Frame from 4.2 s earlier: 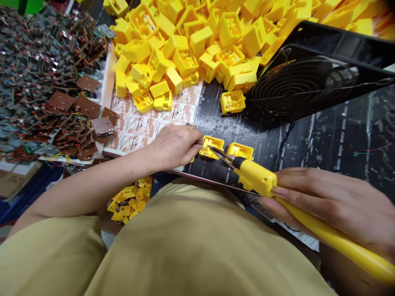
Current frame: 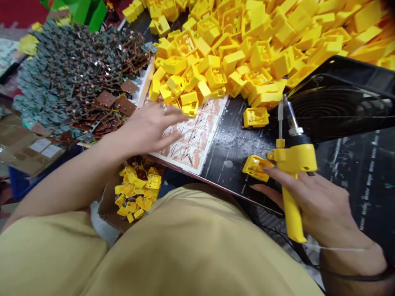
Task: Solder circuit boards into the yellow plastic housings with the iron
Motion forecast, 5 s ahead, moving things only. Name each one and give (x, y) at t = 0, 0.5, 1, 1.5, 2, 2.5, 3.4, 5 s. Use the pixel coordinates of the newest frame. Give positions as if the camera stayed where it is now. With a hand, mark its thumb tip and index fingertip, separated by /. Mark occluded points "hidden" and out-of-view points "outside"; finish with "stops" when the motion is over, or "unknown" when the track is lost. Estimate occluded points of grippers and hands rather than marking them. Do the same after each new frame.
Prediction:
yellow soldering iron: (295, 159) (288, 152) (288, 151) (295, 153) (297, 153) (296, 155) hidden (290, 151)
yellow plastic housing: (257, 168) (256, 166) (258, 166) (258, 168) (260, 168) (257, 171) hidden (266, 174)
yellow plastic housing: (189, 104) (224, 134) (227, 129) (248, 155) (229, 157) (233, 165) hidden (248, 167)
yellow plastic housing: hidden hidden hidden (190, 132) (190, 132) (206, 143) (229, 160) (233, 161)
left hand: (181, 139)/(186, 128) (225, 149)/(226, 138) (226, 141)/(227, 128) (239, 164)/(259, 144) (228, 174)/(236, 142) (212, 154)/(214, 128) (218, 159)/(239, 146) (141, 135)/(144, 113)
right hand: (262, 182)/(266, 165) (256, 175)/(260, 161) (254, 174)/(261, 159) (253, 177)/(263, 161) (253, 178)/(265, 161) (242, 183)/(261, 159) unknown

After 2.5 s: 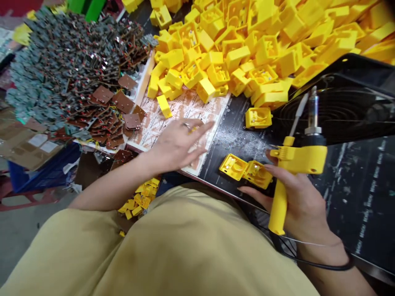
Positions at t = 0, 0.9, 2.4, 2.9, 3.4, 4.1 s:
yellow soldering iron: (299, 160) hidden (293, 154) (292, 152) stops
yellow plastic housing: (258, 173) hidden (266, 178) (268, 176) (266, 176) (265, 174)
yellow plastic housing: (233, 167) hidden (249, 169) (251, 167) stops
yellow plastic housing: (206, 143) (229, 161) (235, 162) stops
small wired circuit board: hidden hidden hidden hidden (114, 94) (185, 126)
left hand: (212, 155)/(214, 128) (218, 160)/(240, 148) (139, 133)/(143, 110) (138, 120)/(141, 121) (87, 59)/(113, 76) (192, 77)/(201, 78)

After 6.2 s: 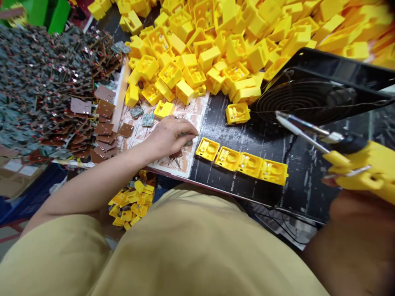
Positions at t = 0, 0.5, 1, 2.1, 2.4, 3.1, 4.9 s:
yellow soldering iron: hidden (306, 168) hidden hidden (262, 164) (263, 177) hidden
left hand: (194, 135)/(196, 137) (192, 138)/(194, 140) (198, 140)/(198, 140) (196, 126)/(194, 128) (176, 138)/(179, 135) (199, 144)/(197, 149) (200, 155)/(208, 142)

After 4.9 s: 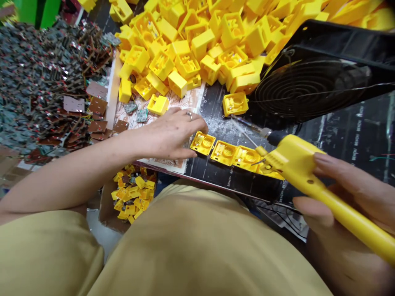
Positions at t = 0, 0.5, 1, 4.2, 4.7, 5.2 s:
yellow soldering iron: hidden (270, 139) (232, 139) (262, 192) (247, 187) (240, 186)
yellow plastic housing: (248, 159) (240, 159) hidden (242, 161) stops
yellow plastic housing: (224, 153) (221, 154) (208, 158) stops
yellow plastic housing: (202, 144) (204, 106) stops
small wired circuit board: hidden (170, 145) (155, 143) hidden hidden hidden
left hand: (194, 150)/(203, 137) (161, 125)/(162, 128) (155, 145)/(159, 146) (191, 156)/(190, 158) (193, 151)/(191, 153) (195, 151)/(189, 152)

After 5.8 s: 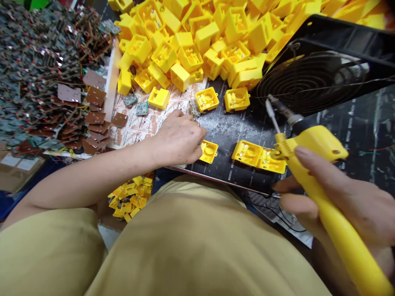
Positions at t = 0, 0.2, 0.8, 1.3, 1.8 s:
yellow soldering iron: (312, 152) (305, 135) (278, 139) (262, 137) (256, 136)
yellow plastic housing: (247, 153) (248, 153) (245, 153) (230, 155) (227, 153)
yellow plastic housing: (208, 152) (207, 151) (203, 136) hidden hidden
yellow plastic housing: (159, 99) (159, 99) (159, 99) (156, 99) (193, 135)
left hand: (196, 144)/(191, 146) (196, 150)/(192, 142) (194, 119)/(197, 121) (163, 121)/(169, 107) (192, 123)/(200, 126)
right hand: (277, 192)/(296, 154) (265, 169)/(270, 156) (244, 164)/(247, 153) (231, 165)/(232, 152) (229, 163)/(228, 148)

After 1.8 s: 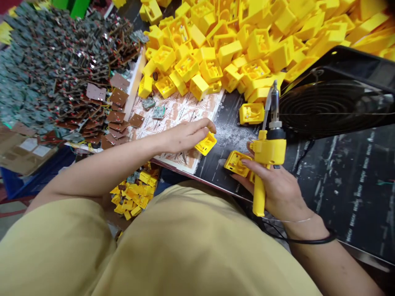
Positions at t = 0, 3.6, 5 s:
yellow soldering iron: (270, 151) (262, 195) hidden
yellow plastic housing: (206, 143) (213, 158) (214, 157)
left hand: (206, 131)/(213, 134) (200, 157)/(198, 159) (204, 148)/(201, 149)
right hand: (238, 174)/(240, 160) (266, 215)/(272, 211) unknown

